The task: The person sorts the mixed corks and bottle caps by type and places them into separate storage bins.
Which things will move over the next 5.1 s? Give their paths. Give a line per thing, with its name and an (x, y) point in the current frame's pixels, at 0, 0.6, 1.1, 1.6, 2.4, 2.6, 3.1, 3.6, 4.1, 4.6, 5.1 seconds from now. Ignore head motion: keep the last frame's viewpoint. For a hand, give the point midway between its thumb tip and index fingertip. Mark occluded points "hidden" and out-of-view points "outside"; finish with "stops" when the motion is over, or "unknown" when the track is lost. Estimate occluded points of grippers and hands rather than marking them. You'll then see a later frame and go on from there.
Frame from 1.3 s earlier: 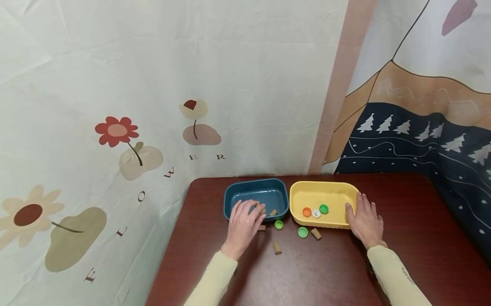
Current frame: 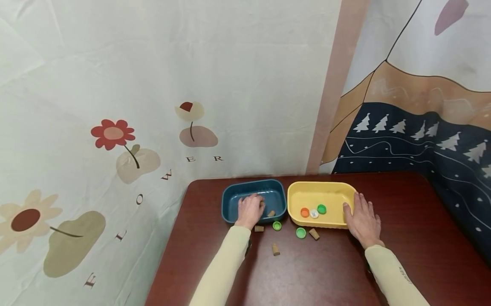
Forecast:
brown cork: (275, 250) (275, 250) (275, 250) (275, 250) hidden hidden hidden (276, 250) (275, 250) (264, 247) (252, 241)
left hand: (258, 203) (260, 199) (262, 204) (267, 221) (281, 247) (281, 252) (278, 253) (271, 255) (270, 257) (259, 252) (248, 241)

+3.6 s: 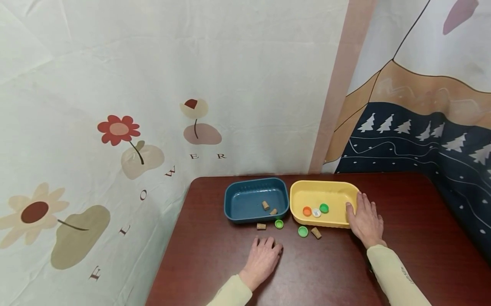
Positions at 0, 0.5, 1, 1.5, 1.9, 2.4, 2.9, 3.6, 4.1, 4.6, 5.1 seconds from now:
brown cork: (278, 248) (276, 248) (267, 245) (255, 238) (251, 227) (251, 216) (255, 201) stops
left hand: (273, 253) (272, 255) (261, 249) (250, 239) (246, 228) (247, 216) (251, 200) (253, 202) (258, 197) (259, 210) (263, 229)

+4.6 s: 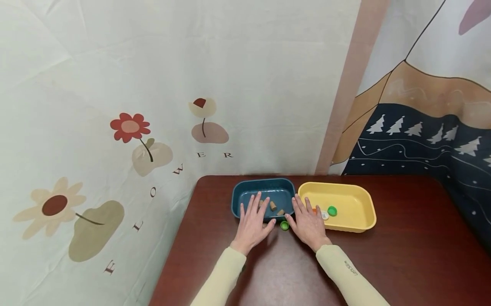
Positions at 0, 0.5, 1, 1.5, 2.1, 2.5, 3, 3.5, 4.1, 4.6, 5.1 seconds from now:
brown cork: (267, 226) (267, 226) hidden hidden hidden (266, 230) (265, 234) (265, 237) (262, 234) (258, 218) (253, 205)
left hand: (265, 210) (268, 228) (271, 246) (274, 245) (270, 239) (267, 240) (266, 244) (259, 244) (259, 239) (255, 218) (249, 203)

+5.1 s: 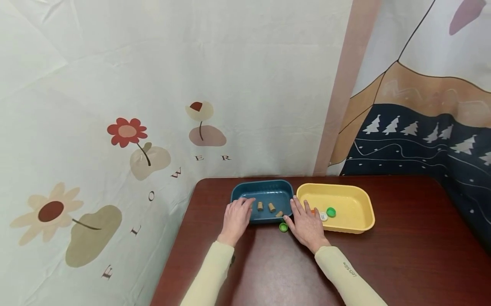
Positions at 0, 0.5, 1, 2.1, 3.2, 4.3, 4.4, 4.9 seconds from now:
left hand: (247, 205) (249, 206) (250, 205) (233, 204) (236, 205) unknown

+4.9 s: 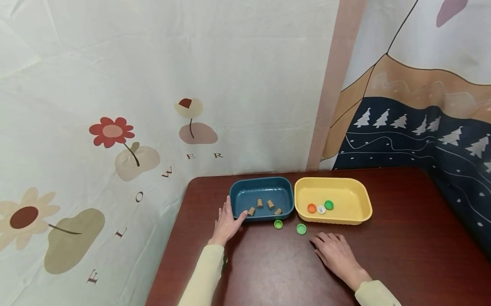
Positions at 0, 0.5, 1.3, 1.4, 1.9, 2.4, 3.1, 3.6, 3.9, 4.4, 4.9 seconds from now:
brown cork: (315, 239) (315, 241) (285, 224) (280, 221) (264, 209) (261, 206) (258, 210) stops
right hand: (306, 246) (306, 246) (275, 226) (271, 224) (253, 210) (253, 205) (253, 203) (255, 208) (261, 217) (276, 231) (281, 236)

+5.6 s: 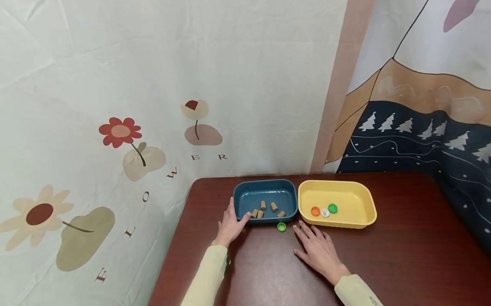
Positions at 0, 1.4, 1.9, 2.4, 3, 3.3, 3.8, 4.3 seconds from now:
light green bottle cap: hidden (306, 241) (309, 245) (319, 237) (342, 217) (348, 210) stops
right hand: (288, 240) (298, 245) (301, 247) (310, 237) (334, 216) (339, 210) stops

